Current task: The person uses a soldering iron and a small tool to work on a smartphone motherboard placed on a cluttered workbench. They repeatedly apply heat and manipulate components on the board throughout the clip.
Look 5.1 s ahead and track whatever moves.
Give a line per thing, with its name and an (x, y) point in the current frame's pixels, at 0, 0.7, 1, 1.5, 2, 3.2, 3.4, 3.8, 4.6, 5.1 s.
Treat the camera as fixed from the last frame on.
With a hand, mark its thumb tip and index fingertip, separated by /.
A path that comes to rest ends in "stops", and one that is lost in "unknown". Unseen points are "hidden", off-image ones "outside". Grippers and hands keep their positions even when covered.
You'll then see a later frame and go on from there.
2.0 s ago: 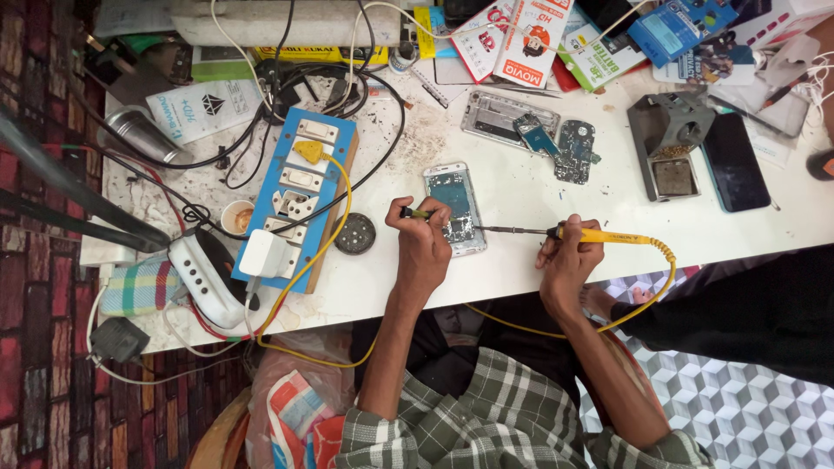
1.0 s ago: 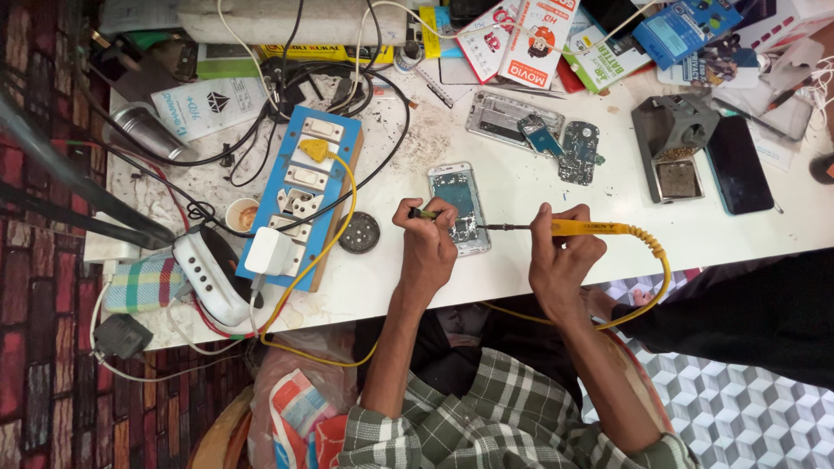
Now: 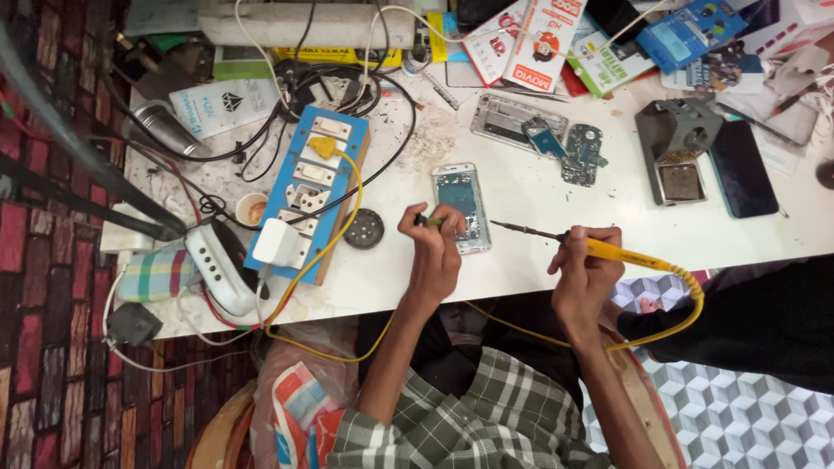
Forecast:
yellow soldering iron: (581, 244) (715, 269) (705, 266) (676, 262) (645, 243) (577, 222) (573, 221) (567, 217) (571, 210) (576, 212)
small green and black screwdriver: (433, 221) (522, 198) (524, 177) (470, 195) hidden (422, 184) (426, 182) (410, 182) (413, 182) (427, 188)
opened smartphone with exposed motherboard: (461, 208) (515, 214) (514, 220) (476, 227) (455, 217) stops
left hand: (450, 219)/(435, 210) (547, 188)/(519, 171) (533, 210)/(538, 164) (477, 227)/(455, 189) (472, 240)/(451, 199) (432, 171)/(438, 154) (437, 170)/(445, 156) (408, 165)/(418, 149) (409, 166)/(420, 146) (441, 184)/(428, 160)
right hand: (579, 226)/(576, 237) (737, 261)/(723, 266) (707, 258)/(706, 256) (671, 253)/(676, 252) (642, 237)/(638, 229) (569, 210)/(560, 217) (570, 210)/(561, 216) stops

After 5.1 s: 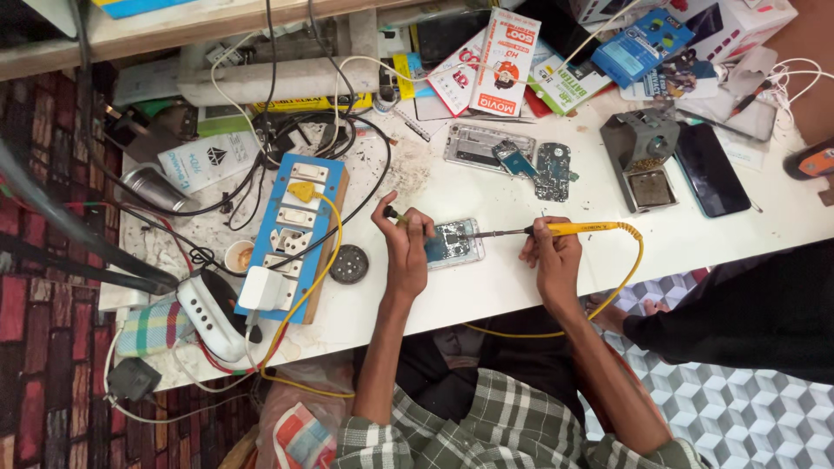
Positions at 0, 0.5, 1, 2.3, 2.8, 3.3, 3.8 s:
left hand: (415, 215)/(401, 194) (422, 223)/(409, 206) (422, 227)/(410, 212) (418, 223)/(407, 212) stops

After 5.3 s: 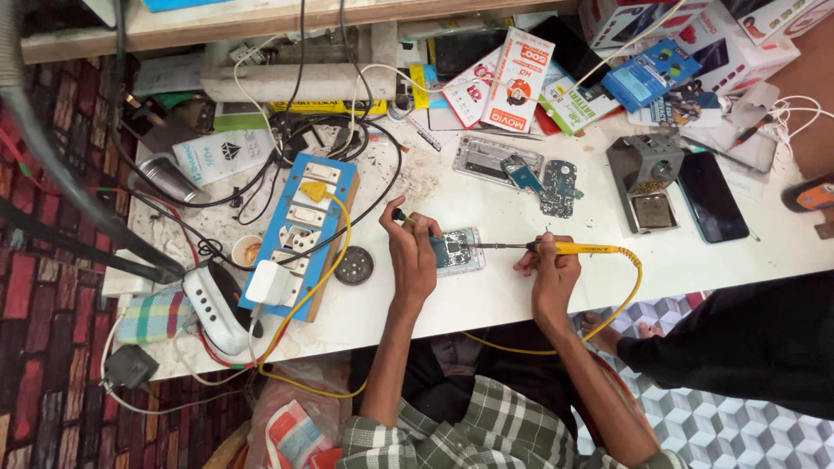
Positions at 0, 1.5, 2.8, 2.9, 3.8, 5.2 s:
yellow soldering iron: (547, 246) (552, 247) (564, 247) (567, 244) (558, 246) (550, 260)
left hand: (422, 217)/(408, 199) (429, 216)/(417, 199) (433, 228)/(420, 204) (433, 227)/(414, 201) (433, 230)/(402, 199) (430, 236)/(410, 200)
right hand: (549, 235)/(538, 242) (548, 236)/(541, 243) (576, 232)/(569, 238) (578, 231)/(569, 237) (563, 237)/(553, 242) (549, 251)/(548, 256)

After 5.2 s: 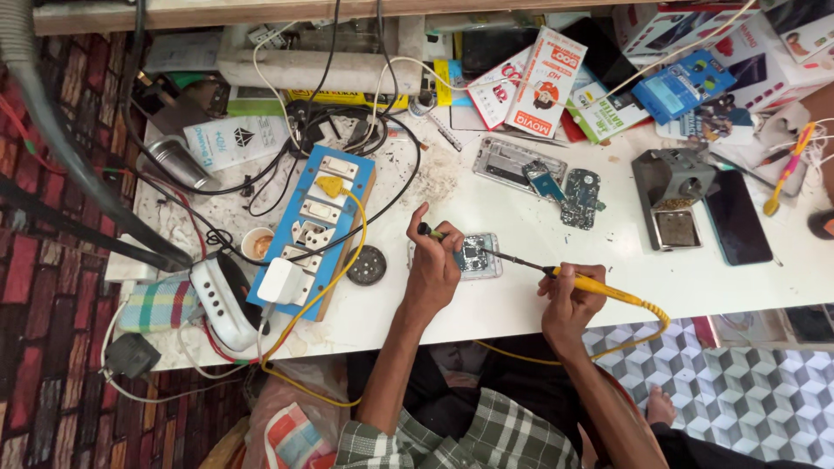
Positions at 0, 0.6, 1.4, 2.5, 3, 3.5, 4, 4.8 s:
left hand: (446, 243)/(428, 206) (444, 243)/(428, 206) (446, 243)/(425, 209) (447, 245)/(432, 212) (445, 246)/(435, 222) stops
right hand: (569, 266)/(567, 271) (564, 261)/(565, 275) (585, 252)/(576, 263) (579, 251)/(571, 261) stops

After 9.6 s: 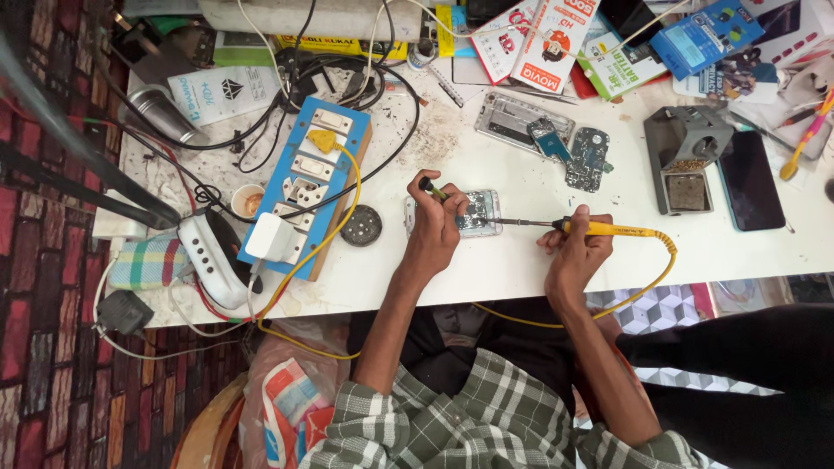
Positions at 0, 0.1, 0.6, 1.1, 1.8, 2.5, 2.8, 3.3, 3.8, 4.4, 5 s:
yellow soldering iron: (575, 225) (574, 226) (579, 225) (578, 227) (575, 224) (597, 214) (598, 215) (597, 217) (586, 220) (581, 220) (579, 218)
right hand: (585, 207)/(577, 226) (585, 207)/(577, 226) (590, 206)/(582, 227) (587, 211)/(580, 227) (584, 209)/(570, 222) (602, 210)/(595, 208) (602, 205)/(594, 210) (596, 211)/(596, 206) (595, 210)/(587, 212) (589, 205)/(581, 218) (587, 203)/(576, 218)

